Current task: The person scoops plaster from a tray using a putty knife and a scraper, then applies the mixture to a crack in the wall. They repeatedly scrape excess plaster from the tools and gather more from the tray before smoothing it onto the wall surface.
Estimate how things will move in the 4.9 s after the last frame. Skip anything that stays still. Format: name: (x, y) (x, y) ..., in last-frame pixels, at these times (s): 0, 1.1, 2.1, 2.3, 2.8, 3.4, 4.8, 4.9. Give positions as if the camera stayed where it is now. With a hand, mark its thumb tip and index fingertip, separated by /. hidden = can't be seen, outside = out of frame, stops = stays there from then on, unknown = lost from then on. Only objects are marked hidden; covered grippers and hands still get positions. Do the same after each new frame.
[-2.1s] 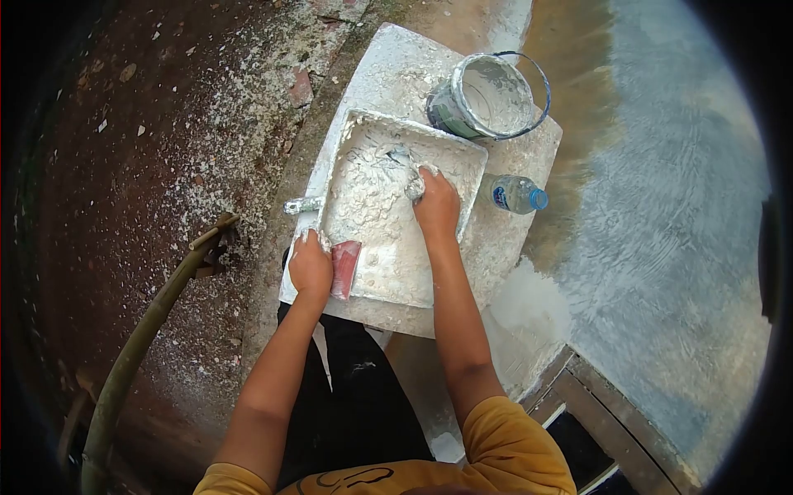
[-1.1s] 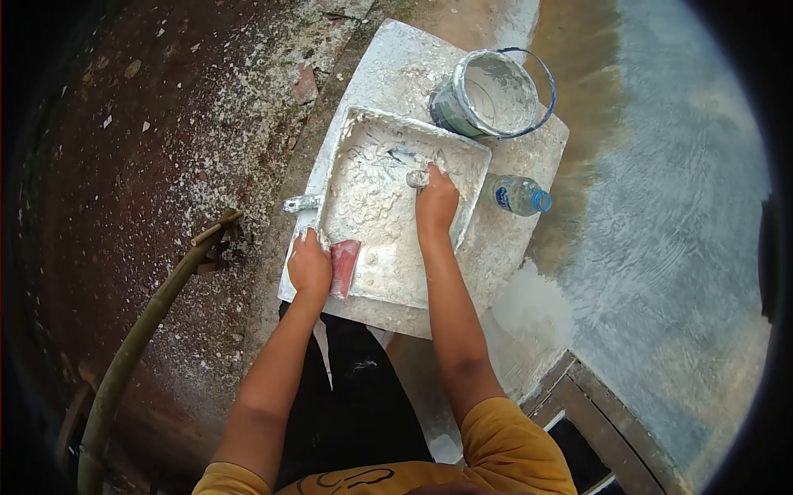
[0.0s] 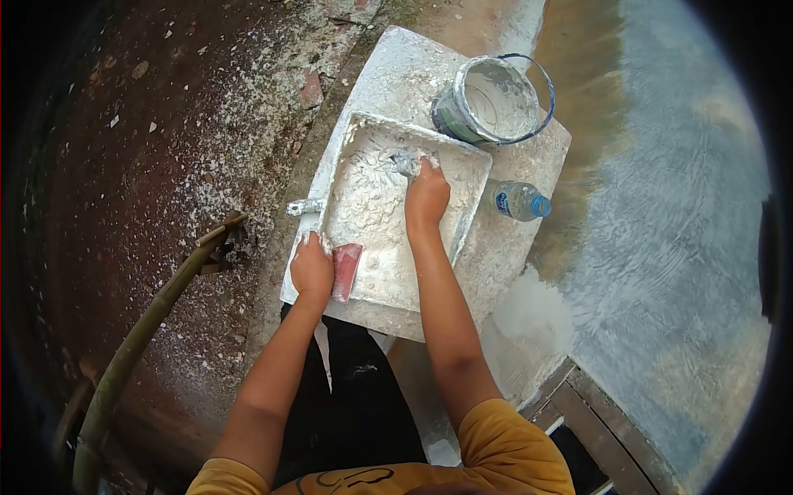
metal putty knife: (408, 165) (399, 182) (374, 179) (399, 198) (396, 176) (375, 165) (595, 452) (600, 487)
red plastic scraper: (346, 270) (346, 270) (346, 270) (346, 270) (346, 270) (346, 270) (527, 404) (532, 407)
left hand: (324, 254)/(314, 243) (325, 253)/(313, 239) (325, 254)/(315, 239) (325, 253)/(314, 239) (325, 255)/(315, 241) (325, 255)/(314, 239) (481, 433)/(493, 405) (487, 435)/(503, 408)
right hand: (424, 177)/(424, 161) (416, 181)/(411, 169) (392, 172)/(384, 161) (412, 201)/(403, 189) (411, 177)/(409, 173) (357, 178)/(368, 179) (581, 470)/(605, 444) outside/(612, 473)

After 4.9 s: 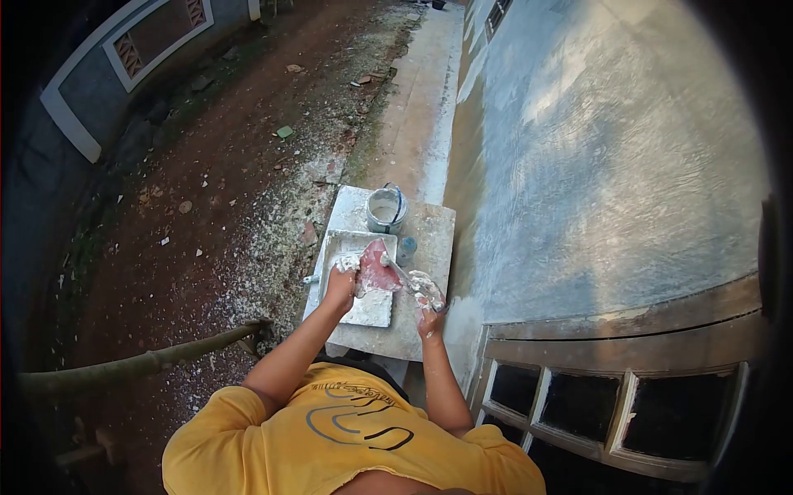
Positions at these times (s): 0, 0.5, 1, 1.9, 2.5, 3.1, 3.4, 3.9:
metal putty knife: (413, 280) (395, 288) (396, 285) (389, 291) (398, 264) (416, 275) (429, 278) (406, 281)
red plastic scraper: (375, 269) (362, 265) (363, 285) (349, 257) (369, 283) (357, 274) (358, 251) (373, 289)
left hand: (356, 270)/(357, 260) (343, 267)/(343, 255) (345, 273)/(350, 267) (327, 264)/(325, 245) (346, 285)/(349, 273) (332, 266)/(337, 254) (329, 259)/(321, 237) (356, 286)/(357, 264)
right hand: (420, 299)/(424, 279) (403, 308)/(413, 283) (401, 300)/(410, 281) (401, 312)/(414, 300) (407, 291)/(420, 276) (435, 296)/(432, 291) (432, 304)/(437, 292) (413, 305)/(411, 290)

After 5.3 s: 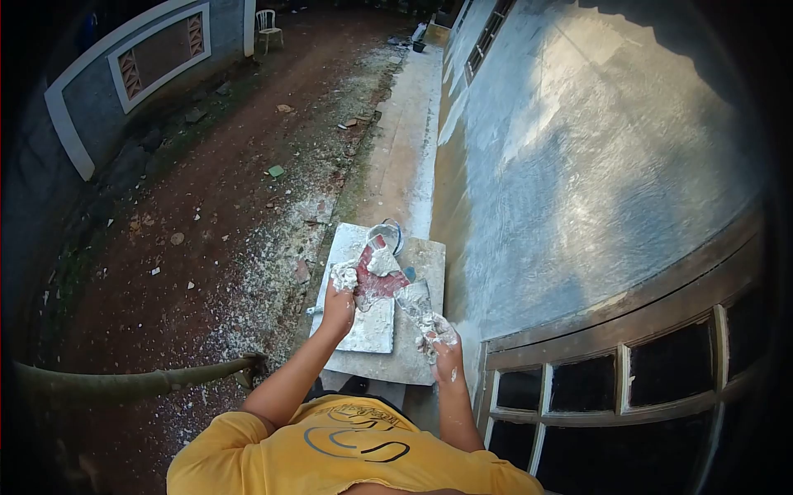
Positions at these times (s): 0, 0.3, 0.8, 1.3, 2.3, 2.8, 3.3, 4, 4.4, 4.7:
metal putty knife: (420, 311) (413, 303) (431, 300) (464, 295) (418, 304) (421, 296) (412, 287) (415, 284) stops
red plastic scraper: (378, 272) (390, 279) (392, 301) (380, 288) (389, 302) (386, 290) (385, 283) stops
left hand: (351, 282)/(350, 268) (372, 294)/(374, 276) (366, 298)/(369, 286) (354, 289)/(345, 269) (366, 304)/(368, 289) (362, 303)/(363, 282) (367, 301)/(367, 278) (367, 294)/(366, 276) stops
right hand: (429, 334)/(427, 317) (420, 332)/(418, 317) (442, 316)/(446, 301) (465, 313)/(467, 300) (440, 326)/(436, 313) (450, 320)/(442, 313) (434, 309)/(431, 309) (437, 306)/(431, 305) stops

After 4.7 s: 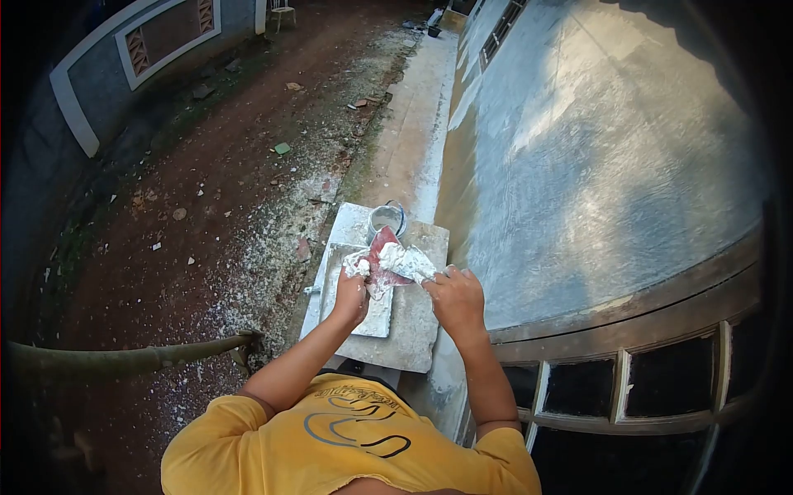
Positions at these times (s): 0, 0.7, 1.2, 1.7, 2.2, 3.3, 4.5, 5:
red plastic scraper: (383, 260) (391, 261) (397, 266) (399, 274) (395, 268) (385, 259) (398, 269) (400, 274)
left hand: (365, 277)/(366, 255) (374, 275)/(374, 254) (375, 276)/(376, 257) (382, 283)/(384, 265) (378, 275)/(381, 258) (369, 259)/(370, 250) (378, 276)/(379, 261) (384, 273)/(383, 261)
right hand: (439, 289)/(433, 288) (440, 280)/(436, 281) (448, 277)/(440, 276) (446, 292)/(437, 290) (441, 287)/(433, 286) (429, 272)/(422, 271) (452, 284)/(440, 272) (440, 290)/(429, 284)

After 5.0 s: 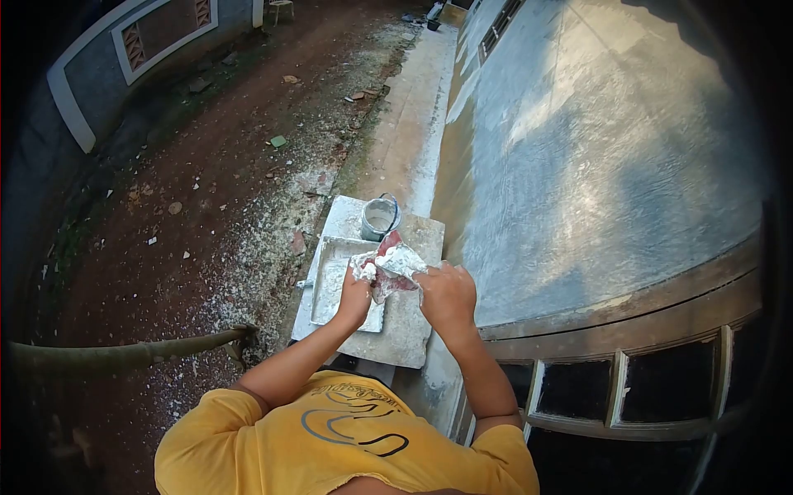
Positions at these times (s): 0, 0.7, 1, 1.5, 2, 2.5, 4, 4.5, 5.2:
metal putty knife: (408, 264) (407, 266) (408, 263) (403, 259) (403, 249) (398, 248) (398, 256) (405, 258) (398, 262)
right hand: (429, 286)/(418, 280) (433, 286)/(422, 276) (437, 285)/(426, 276) (433, 277)/(418, 270) (432, 264)/(421, 256) (425, 268)/(413, 261) (425, 272)/(418, 272) (435, 274)/(428, 268) (426, 277)/(418, 279)

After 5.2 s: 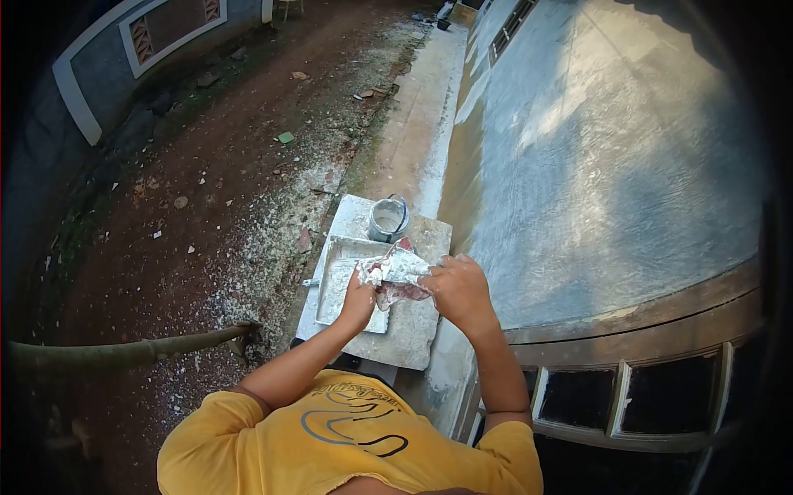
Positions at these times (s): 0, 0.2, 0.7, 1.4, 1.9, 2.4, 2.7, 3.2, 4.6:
metal putty knife: (409, 269) (410, 269) (417, 263) (440, 268) (421, 269) (426, 277) (423, 279) (439, 280) (475, 281)
red plastic scraper: (396, 278) (398, 279) (398, 271) (381, 247) (398, 244) (396, 264) (392, 275) (386, 241) (395, 268)
left hand: (377, 279)/(379, 262) (374, 280)/(376, 264) (377, 268)/(380, 259) (359, 261)/(357, 243) (378, 275)/(375, 246) (365, 265)/(372, 252) (367, 262)/(374, 251) (355, 258)/(356, 242) (362, 265)/(368, 253)
right hand: (437, 284)/(429, 286) (437, 286)/(428, 287) (446, 281)/(439, 277) (458, 295)/(456, 286) (429, 302)/(429, 294) (444, 291)/(449, 273) (447, 290)/(439, 286) (448, 309)/(453, 291) (487, 297)/(486, 290)

